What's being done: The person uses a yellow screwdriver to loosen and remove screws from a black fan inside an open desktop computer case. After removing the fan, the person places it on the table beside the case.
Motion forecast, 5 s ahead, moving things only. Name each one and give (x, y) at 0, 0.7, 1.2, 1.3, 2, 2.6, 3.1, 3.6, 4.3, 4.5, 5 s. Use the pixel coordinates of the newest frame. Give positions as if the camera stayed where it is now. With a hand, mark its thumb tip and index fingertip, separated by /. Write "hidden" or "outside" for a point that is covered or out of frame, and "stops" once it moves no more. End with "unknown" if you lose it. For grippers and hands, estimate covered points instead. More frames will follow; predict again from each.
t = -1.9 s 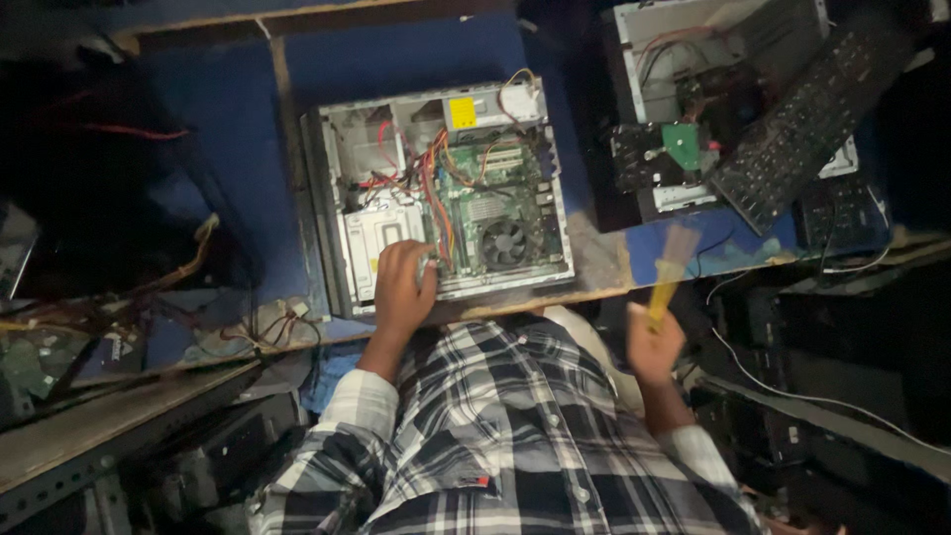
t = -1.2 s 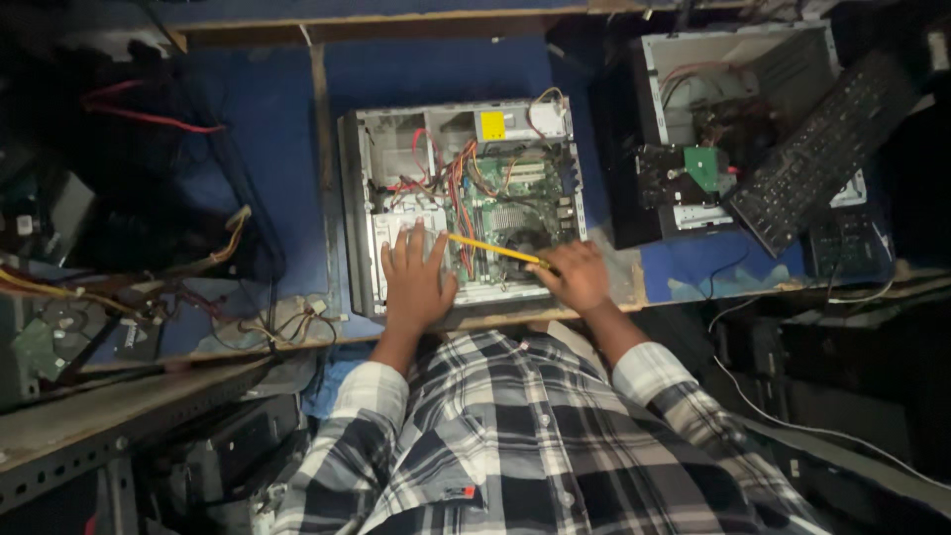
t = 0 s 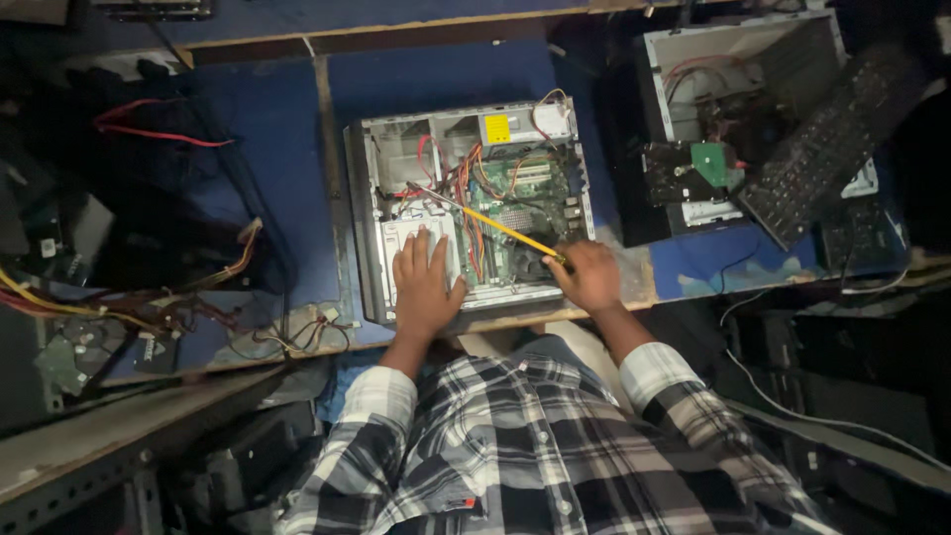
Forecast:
yellow screwdriver: (501, 227) (517, 207) (537, 202) (535, 192) (552, 185) (574, 230) (610, 248) (657, 280) (587, 256) (578, 253) (564, 258)
left hand: (462, 281)/(443, 237) (465, 283)/(449, 242) (465, 284)/(449, 245) (465, 284)/(449, 245) (511, 274)/(514, 239) (520, 272)/(532, 240) (536, 236)/(549, 229) (518, 247)/(528, 237) (566, 288)/(569, 278) (556, 281)/(558, 274) (549, 284)/(540, 282)
right hand: (548, 262)/(559, 252) (558, 254)/(566, 242) (567, 249)/(572, 238) (569, 248)/(573, 238) (579, 253)/(582, 240) (606, 293)/(610, 277) (640, 309)/(646, 288) (690, 317)/(706, 282) (588, 277)/(593, 222) (581, 275)/(576, 225) (569, 277)/(563, 234)

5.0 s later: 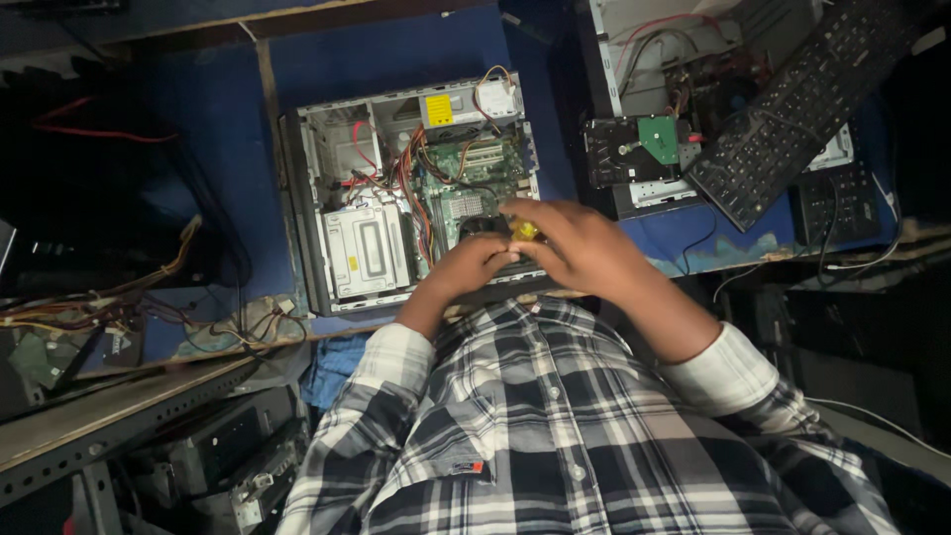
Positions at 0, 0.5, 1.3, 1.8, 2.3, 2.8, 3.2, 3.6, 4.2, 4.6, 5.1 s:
yellow screwdriver: (523, 232) (525, 249) hidden hidden hidden hidden hidden (541, 246) (536, 265) (532, 276) (529, 289)
left hand: (516, 259)/(508, 257) (513, 265)/(513, 256) (495, 274)/(494, 256) (504, 258)/(493, 251) (508, 260)/(507, 241) (512, 263)/(505, 249) (503, 268)/(509, 256) (461, 244)/(465, 233) (501, 287)/(511, 269) (500, 280)/(500, 269) (501, 281)/(513, 263)
right hand: (519, 250)/(508, 205) (523, 266)/(510, 246) (478, 258)/(516, 270) (501, 236)/(493, 261) (507, 245)/(493, 259) (504, 250)/(517, 275) (521, 248)/(538, 265) (589, 233)/(605, 256) (509, 289)/(527, 290) (497, 275)/(514, 284) (498, 288)/(517, 284)

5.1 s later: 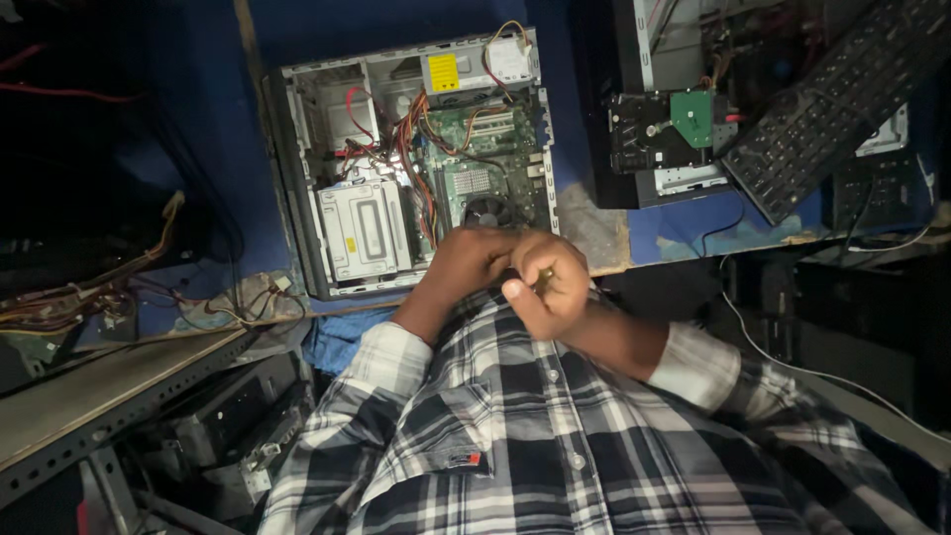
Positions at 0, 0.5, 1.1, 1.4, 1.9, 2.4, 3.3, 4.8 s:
yellow screwdriver: (541, 275) (536, 288) (529, 266) (526, 256) (521, 239) (530, 252) (540, 237) hidden
left hand: (510, 260)/(524, 242) (523, 269)/(520, 255) (516, 257)/(524, 241) (512, 259)/(513, 247) (514, 248)/(512, 238) (530, 251)/(525, 238) (534, 242)/(526, 229) (522, 241)/(522, 226)
right hand: (509, 280)/(530, 276) (527, 268)/(564, 284) (519, 260)/(549, 243) (537, 273)/(514, 246) (520, 261)/(508, 229) (501, 259)/(530, 266) (501, 259)/(535, 232) (516, 251)/(551, 260)

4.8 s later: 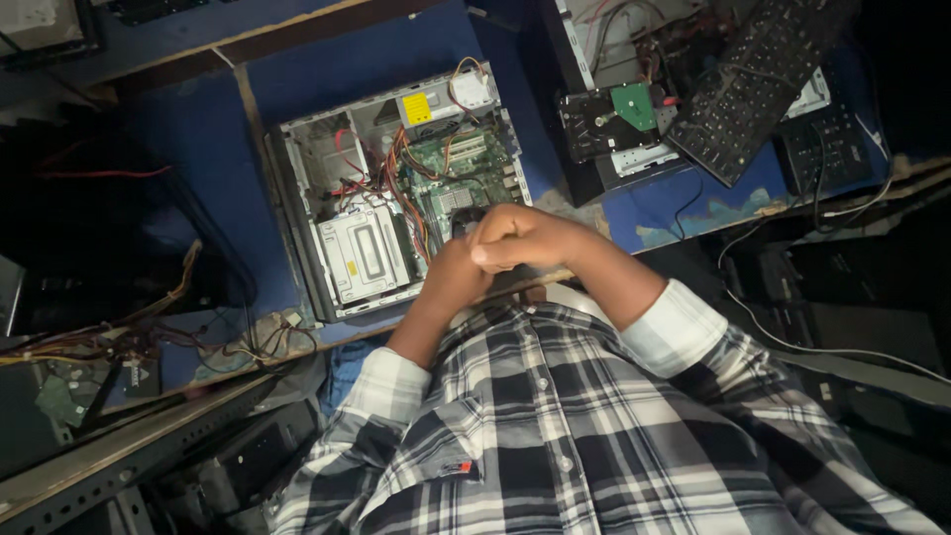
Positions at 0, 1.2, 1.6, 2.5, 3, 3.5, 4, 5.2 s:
yellow screwdriver: hidden hidden (516, 237) (500, 230) (509, 243) (500, 245) (501, 253) (529, 271)
left hand: (499, 255)/(497, 241) (504, 253)/(498, 240) (507, 249)/(510, 225) (505, 241)/(501, 226) (505, 249)/(502, 237) (501, 259)/(503, 250) (506, 260)/(505, 239) (514, 267)/(508, 250)
right hand: (482, 254)/(520, 260) (497, 225)/(504, 246) (498, 244)/(502, 242) (486, 241)/(515, 217) (507, 258)/(493, 218) (511, 258)/(489, 223) (510, 261)/(487, 237) (504, 282)/(509, 247)

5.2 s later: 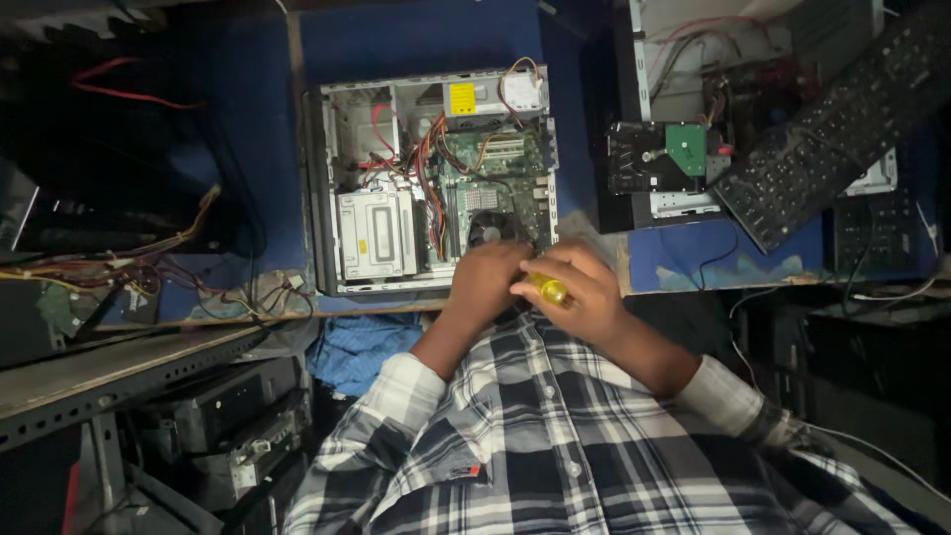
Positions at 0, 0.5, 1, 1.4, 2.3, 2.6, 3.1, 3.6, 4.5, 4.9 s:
yellow screwdriver: (545, 285) (555, 272) (526, 241) (523, 239) (529, 267) (528, 265) (534, 256) (537, 270) (533, 243) (516, 240)
left hand: (530, 277)/(528, 259) (523, 273)/(525, 256) (513, 260)/(520, 243) (512, 262)/(517, 242) (513, 271)/(514, 248) (515, 268)/(520, 251) (515, 262)/(519, 247) (518, 272)/(523, 252) (510, 253)/(514, 239) (494, 248)/(505, 238)
right hand: (518, 292)/(532, 259) (519, 277)/(540, 248) (521, 263)/(529, 229) (522, 258)/(526, 213) (508, 273)/(515, 244) (516, 279)/(514, 244) (526, 272)/(515, 242) (524, 279)/(512, 247) (507, 256)/(524, 242) (510, 256)/(505, 214)

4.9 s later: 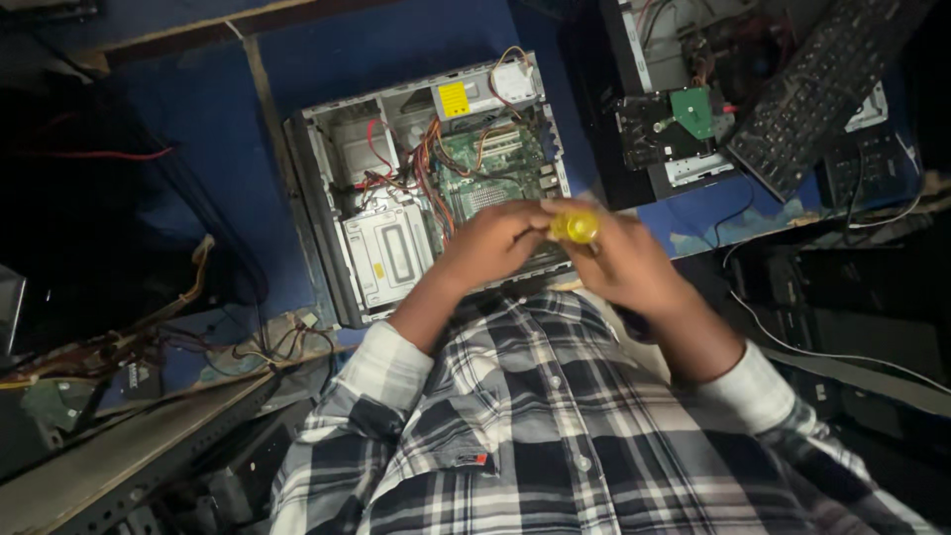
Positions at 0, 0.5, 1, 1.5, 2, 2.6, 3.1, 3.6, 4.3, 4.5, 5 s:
yellow screwdriver: (568, 227) (523, 185) (518, 194) (519, 201) (521, 201) (533, 190) hidden hidden (539, 184) (536, 177) hidden
left hand: (544, 239)/(553, 228) (508, 217)/(514, 197) (508, 218)/(511, 208) stops
right hand: (566, 245)/(556, 203) (518, 206)/(512, 177) (514, 212)/(505, 185) (517, 219)/(504, 199) (519, 220)/(507, 200) (518, 211)/(520, 178) (524, 178)/(523, 208) (513, 187)/(522, 213) (517, 176)/(519, 199) (512, 164)/(523, 196) (507, 191)/(530, 205)

